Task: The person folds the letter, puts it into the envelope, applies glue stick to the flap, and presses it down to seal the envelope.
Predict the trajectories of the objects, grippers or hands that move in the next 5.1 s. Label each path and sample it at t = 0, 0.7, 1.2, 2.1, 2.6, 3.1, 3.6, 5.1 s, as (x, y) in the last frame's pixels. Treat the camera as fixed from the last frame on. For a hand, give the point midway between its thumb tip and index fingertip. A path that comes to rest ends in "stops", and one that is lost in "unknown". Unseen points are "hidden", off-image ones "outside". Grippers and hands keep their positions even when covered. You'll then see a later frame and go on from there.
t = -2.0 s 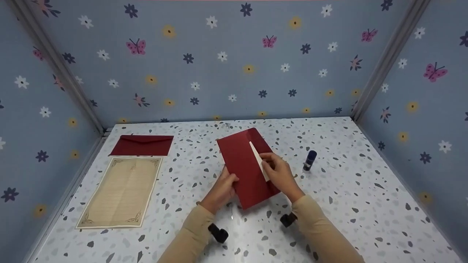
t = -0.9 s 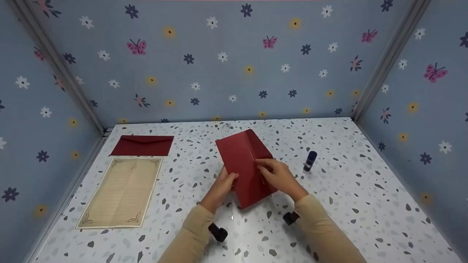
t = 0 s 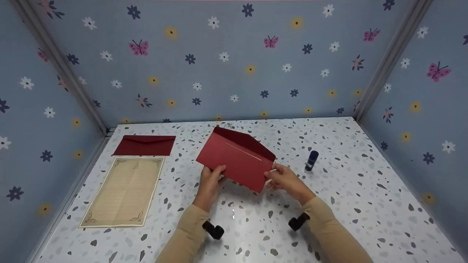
red envelope: (236, 159) (243, 173) (242, 176) stops
glue stick: (311, 162) (311, 162) (311, 162) (311, 162) (311, 162) (311, 162) (309, 164) (265, 187)
dark blue glue cap: (314, 154) (314, 154) (314, 154) (314, 154) (314, 155) (313, 155) (312, 154) (254, 186)
left hand: (217, 158) (208, 175) (209, 184) (231, 197) (231, 197) (231, 197) (231, 197) (252, 185)
right hand: (260, 170) (268, 170) (265, 176) (265, 184) (285, 152) (304, 152) (302, 153) (253, 188)

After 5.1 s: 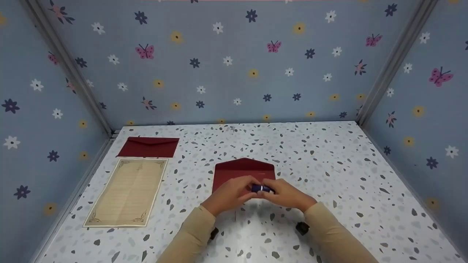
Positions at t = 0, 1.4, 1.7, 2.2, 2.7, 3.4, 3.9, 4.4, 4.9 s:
glue stick: (267, 189) (269, 184) (270, 184) (270, 182) (263, 182) (250, 176) (249, 171) stops
dark blue glue cap: (256, 188) (193, 188) stops
left hand: (254, 187) (192, 185) (193, 184) (207, 173) (234, 175) (243, 170) (241, 164) stops
right hand: (255, 190) (257, 185) (259, 185) (258, 181) (253, 181) (252, 178) (254, 174) (254, 173) (255, 169)

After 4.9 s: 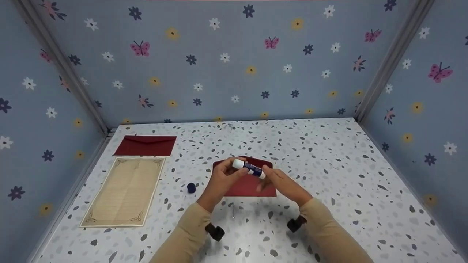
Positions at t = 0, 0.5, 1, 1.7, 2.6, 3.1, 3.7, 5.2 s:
glue stick: (249, 169) (251, 167) (253, 167) (264, 162) (272, 163) (274, 166) (269, 166) (248, 168)
left hand: (241, 160) (242, 160) (242, 161) (230, 189) (229, 198) stops
right hand: (253, 167) (248, 166) (250, 163) (258, 157) (263, 159) (267, 162) (261, 163) (241, 166)

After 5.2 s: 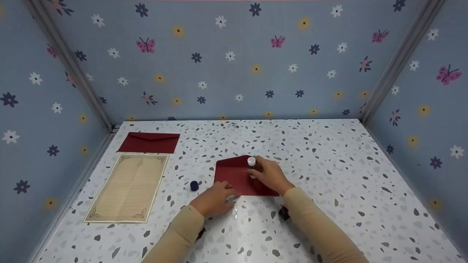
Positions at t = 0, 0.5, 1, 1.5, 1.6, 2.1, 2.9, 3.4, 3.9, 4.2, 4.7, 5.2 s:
glue stick: (252, 167) (246, 169) (241, 168) (237, 167) (235, 167) (230, 166) (220, 165) (216, 167) (219, 163) (221, 164) (227, 164) (236, 165)
right hand: (244, 165) (239, 167) (235, 167) (230, 164) (229, 164) (222, 163) (213, 163) (209, 163) (214, 156) (215, 154) (219, 159) (228, 162)

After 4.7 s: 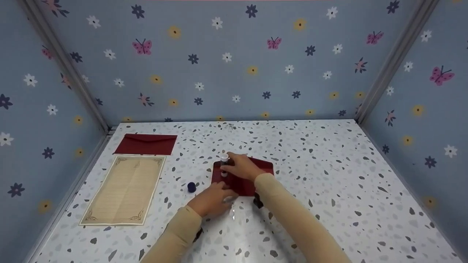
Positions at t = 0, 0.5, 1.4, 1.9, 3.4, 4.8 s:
glue stick: (224, 165) (233, 166) (243, 169) (249, 168) (273, 167) (269, 162)
left hand: (230, 197) (230, 196) (231, 196) (231, 196) (230, 195) (235, 179)
right hand: (217, 161) (226, 163) (235, 166) (241, 165) (264, 163) (267, 159)

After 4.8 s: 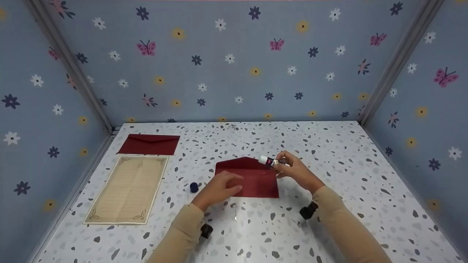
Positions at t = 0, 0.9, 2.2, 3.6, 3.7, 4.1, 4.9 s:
glue stick: (271, 163) (251, 171) (243, 168) (244, 170) stops
left hand: (237, 180) (244, 160) (237, 162) (209, 176) (203, 179) (193, 184) (195, 183)
right hand: (269, 160) (251, 168) (241, 178) (240, 175) stops

